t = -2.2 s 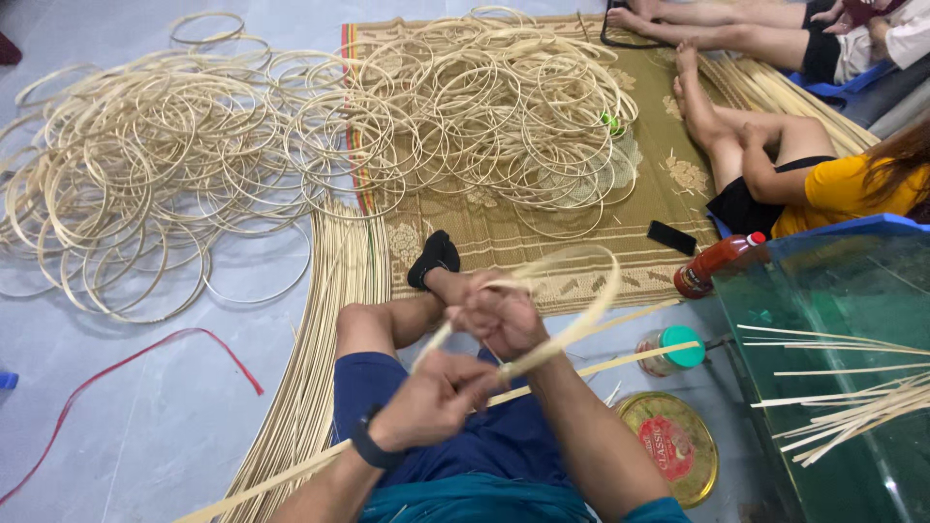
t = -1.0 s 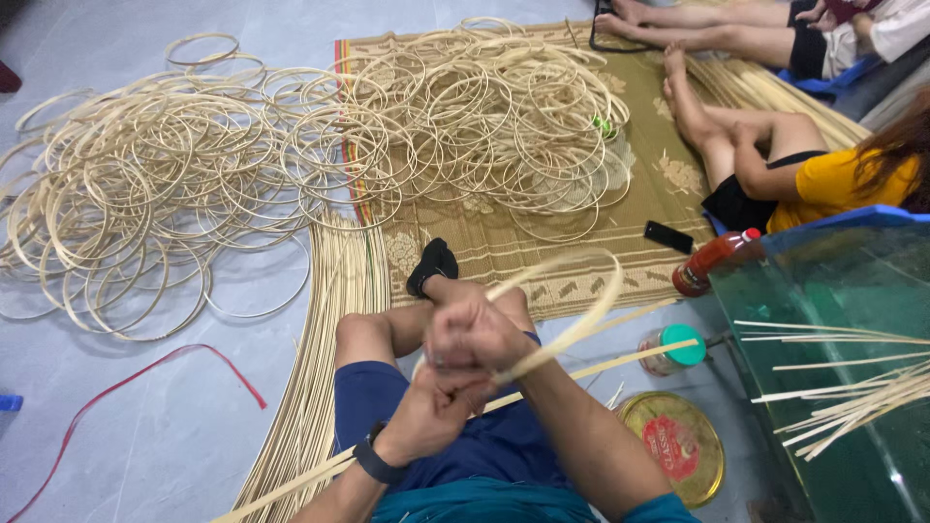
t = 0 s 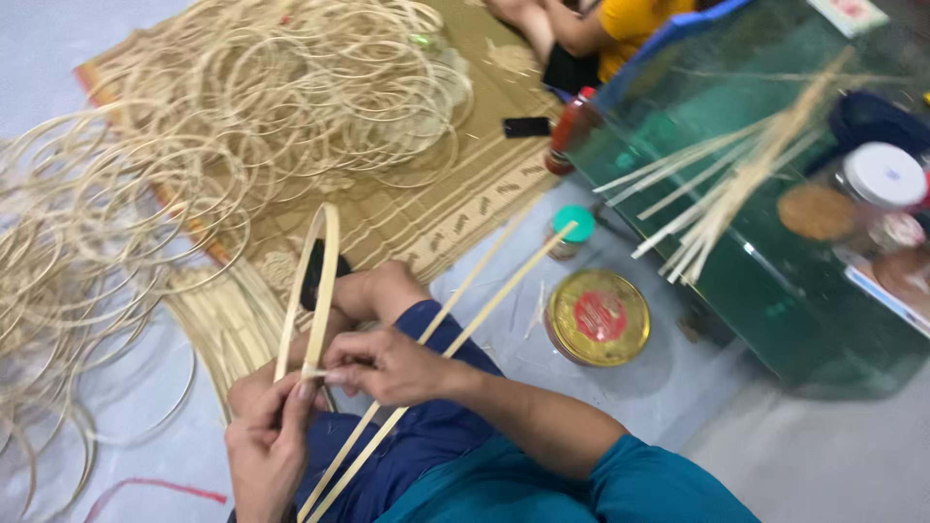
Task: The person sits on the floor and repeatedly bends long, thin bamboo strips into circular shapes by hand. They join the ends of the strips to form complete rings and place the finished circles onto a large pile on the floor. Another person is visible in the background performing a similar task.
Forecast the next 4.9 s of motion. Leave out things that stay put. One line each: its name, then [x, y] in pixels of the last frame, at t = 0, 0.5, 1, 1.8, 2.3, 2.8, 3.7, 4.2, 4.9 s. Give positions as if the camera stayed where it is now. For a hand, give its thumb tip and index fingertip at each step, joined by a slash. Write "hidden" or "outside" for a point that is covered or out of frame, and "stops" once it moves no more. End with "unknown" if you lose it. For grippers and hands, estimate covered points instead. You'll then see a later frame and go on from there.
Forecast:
bamboo strip hoop: [311, 295] [282, 291] [151, 360] [196, 345] [165, 344] [175, 343] [296, 307] [337, 315] [286, 356]
thin bamboo binding strip: [315, 373] [359, 341] hidden hidden hidden hidden hidden hidden hidden
thin bamboo binding strip: hidden hidden hidden hidden hidden hidden [316, 363] [333, 377] [312, 358]
left hand: [304, 385]/[312, 374] [336, 350]/[331, 363] [213, 347]/[210, 359] [259, 319]/[261, 328] [262, 351]/[267, 358] [188, 422]/[208, 423] [303, 386]/[319, 376] [321, 390]/[337, 385] [334, 381]/[332, 391]
right hand: [326, 380]/[326, 379] [386, 340]/[382, 337] [592, 221]/[588, 212] [522, 266]/[509, 256] unknown

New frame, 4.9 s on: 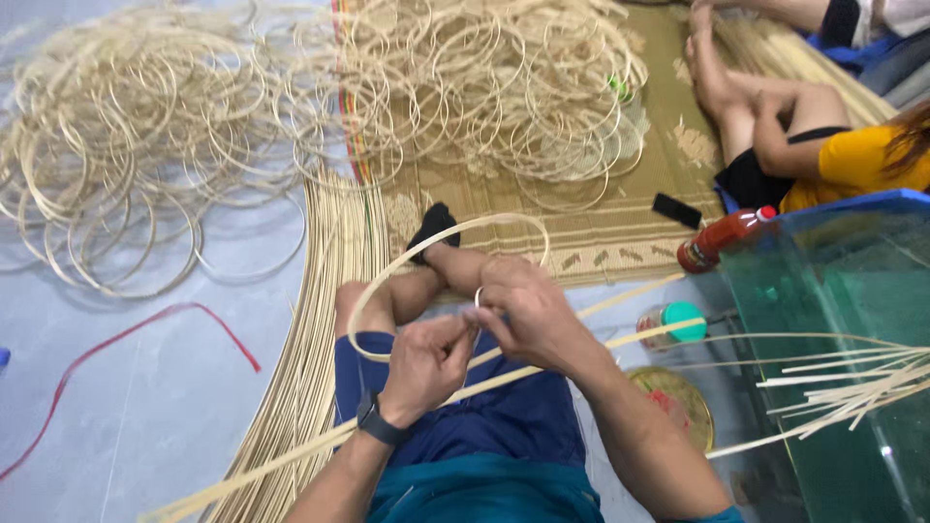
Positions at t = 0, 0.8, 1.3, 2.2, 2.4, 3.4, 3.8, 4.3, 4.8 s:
bamboo strip hoop: [448, 285] [526, 303] [273, 185] [443, 271] [428, 216] [459, 252] [546, 315] [438, 278] [431, 286]
thin bamboo binding strip: [478, 299] [498, 270] [424, 270] [422, 321] [441, 302] [447, 314] [482, 271] [425, 327] [415, 311]
left hand: [473, 328]/[465, 334] [498, 359]/[500, 365] [226, 262]/[228, 238] [444, 319]/[452, 304] [418, 293]/[429, 290] [418, 309]/[423, 304] [491, 387]/[499, 387] [428, 336]/[439, 332] [380, 317]/[372, 300]
right hand: [471, 310]/[483, 302] [490, 268]/[473, 284] [654, 277]/[644, 295] [438, 355]/[432, 344] [468, 348]/[467, 351] [449, 391]/[440, 381] [447, 280]/[442, 281] [443, 342]/[434, 324] [445, 282]/[432, 285]

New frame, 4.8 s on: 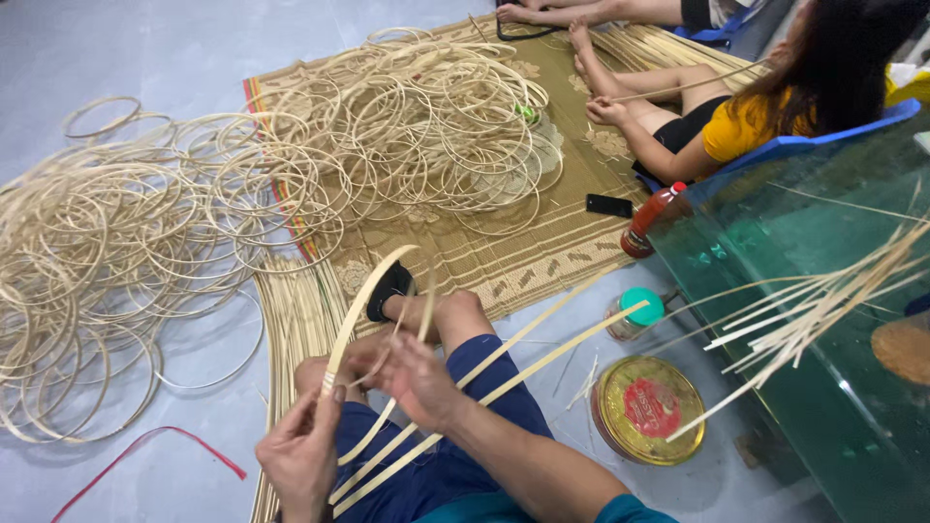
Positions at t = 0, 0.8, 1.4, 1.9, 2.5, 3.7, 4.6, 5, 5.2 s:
bamboo strip hoop: [378, 349] [450, 437] [462, 458] [199, 410] [361, 432] [273, 371] [361, 269] [607, 391] [556, 377]
thin bamboo binding strip: [363, 378] [361, 382] [393, 377] [385, 363] [365, 341] [417, 366] [433, 320] [468, 327] [471, 298]
left hand: [332, 393]/[323, 378] [361, 401]/[360, 396] [395, 398]/[393, 393] [369, 358]/[379, 352] [401, 377]/[404, 359] [426, 375]/[431, 396] [391, 362]/[387, 355] [477, 408]/[476, 411] [448, 374]/[456, 371]
right hand: [386, 342]/[375, 348] [355, 387]/[363, 382] [374, 312]/[375, 286] [405, 381]/[391, 376] [411, 353]/[418, 357] [423, 336]/[403, 339] [517, 250]/[509, 258] [472, 201]/[467, 210] [481, 216]/[473, 222]

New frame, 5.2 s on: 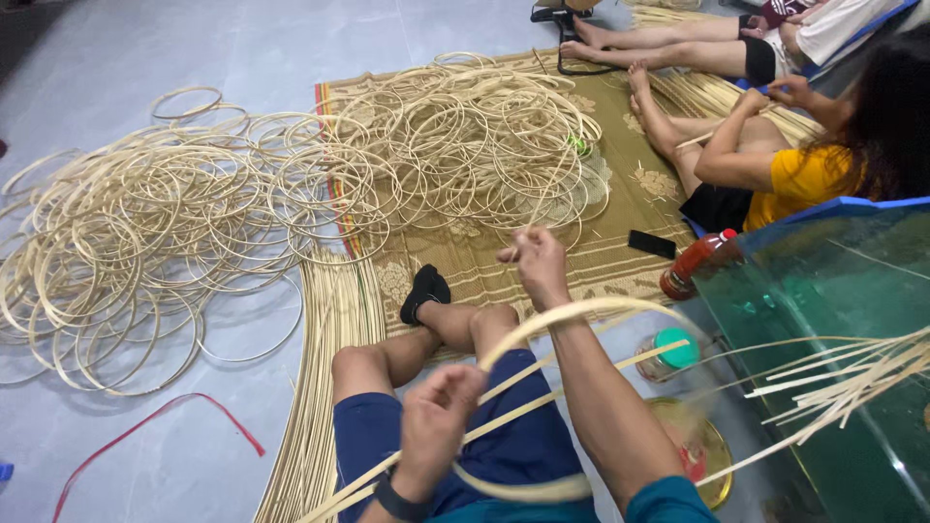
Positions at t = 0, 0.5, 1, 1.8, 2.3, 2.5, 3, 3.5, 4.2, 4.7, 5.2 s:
bamboo strip hoop: [581, 400] [514, 399] [507, 404] [501, 401] [472, 387] [441, 337] [442, 310] [430, 387] hidden hidden hidden
long flat bamboo strip: [487, 395] [487, 395] [487, 395] [487, 395] [487, 395] [487, 395] [487, 395] [487, 395] [459, 406] [419, 373] [404, 322]
thin bamboo binding strip: [501, 312] [475, 393] [491, 266] hidden hidden hidden hidden hidden hidden hidden hidden
left hand: [475, 380]/[483, 380] [420, 335]/[432, 355] [400, 309]/[426, 363] [394, 340]/[400, 372] [354, 352]/[367, 381] [308, 349]/[328, 374] [310, 338]/[333, 361] [301, 352]/[310, 381] [445, 412]/[439, 415] [433, 379]/[430, 354] [412, 331]/[420, 338]
right hand: [521, 235]/[513, 240] [442, 370]/[436, 323] [427, 344]/[443, 325] [453, 307]/[500, 308] [527, 278]/[540, 300] [566, 277]/[541, 288] [568, 268]/[536, 271] [523, 286]/[515, 304] [539, 327]/[532, 335] [519, 340]/[504, 340] [556, 346]/[555, 342]

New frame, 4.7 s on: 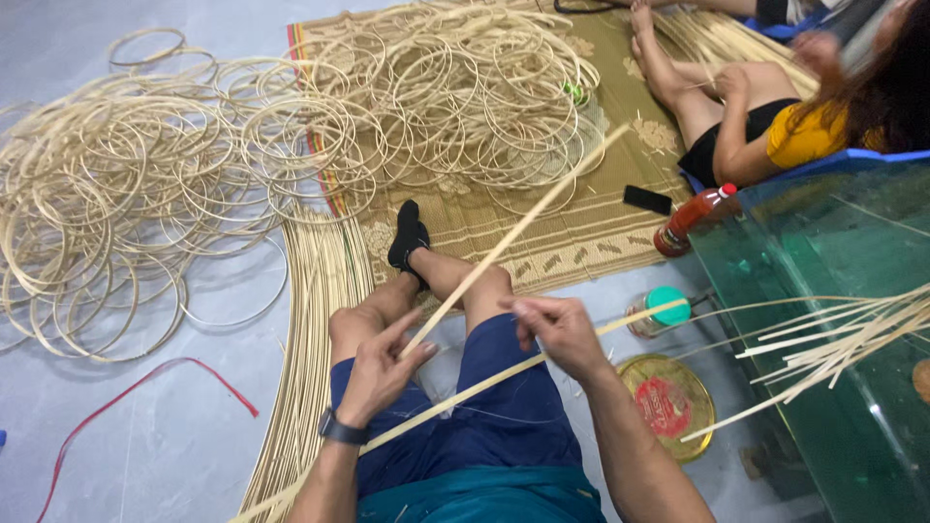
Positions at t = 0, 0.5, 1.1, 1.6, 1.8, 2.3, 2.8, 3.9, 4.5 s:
long flat bamboo strip: [414, 343] [403, 290] [389, 296] [300, 268] [424, 305] [317, 322] [254, 292] [399, 387] [494, 322]
thin bamboo binding strip: hidden hidden hidden hidden hidden hidden hidden [798, 277] [813, 234]
left hand: [429, 346]/[425, 321] [405, 299]/[414, 306] [380, 314]/[387, 326] [372, 319]/[354, 294] [447, 340]/[458, 328] [337, 304]/[348, 298] [296, 315]/[300, 310] [356, 408]/[359, 389] [113, 396]/[94, 398]
right hand: [517, 306]/[502, 307] [556, 311]/[554, 306] [603, 275]/[594, 279] [553, 306]/[546, 307] [486, 335]/[475, 332] [586, 319]/[571, 323] [655, 363]/[681, 334] [776, 259]/[790, 245] [783, 202]/[834, 191]

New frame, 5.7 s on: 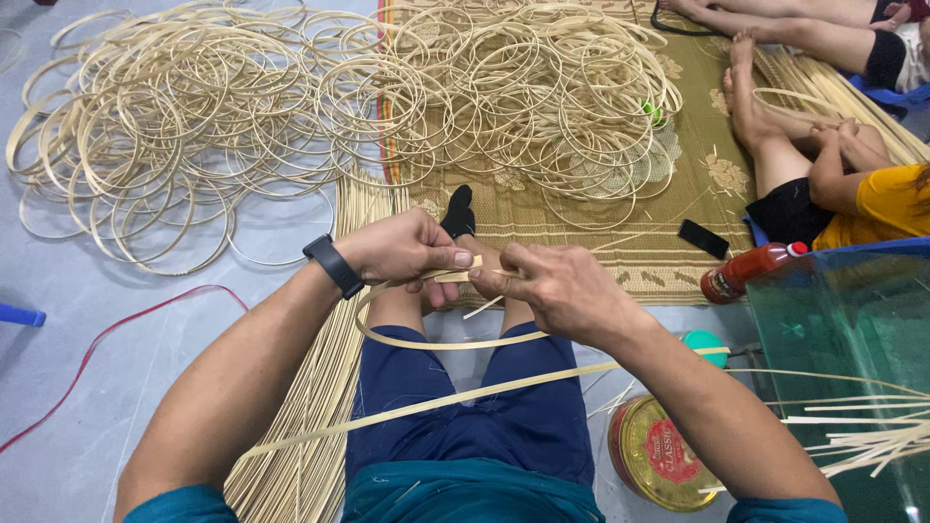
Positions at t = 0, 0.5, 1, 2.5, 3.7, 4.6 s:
long flat bamboo strip: [458, 346] [456, 346] [453, 340] [508, 273] [473, 273] [517, 286]
thin bamboo binding strip: [487, 305] [518, 280] [515, 294] [477, 285] [484, 307] [493, 321]
left hand: [472, 259]/[461, 283] [466, 272]/[457, 291] [471, 293]/[471, 306] [484, 311]/[494, 306] [474, 317]/[481, 303] [484, 346]/[497, 336]
right hand: [518, 294]/[472, 277] [512, 287]/[510, 269] [514, 294]/[511, 278] [521, 302]/[522, 280] [492, 312]/[492, 302] [484, 305]/[476, 308]

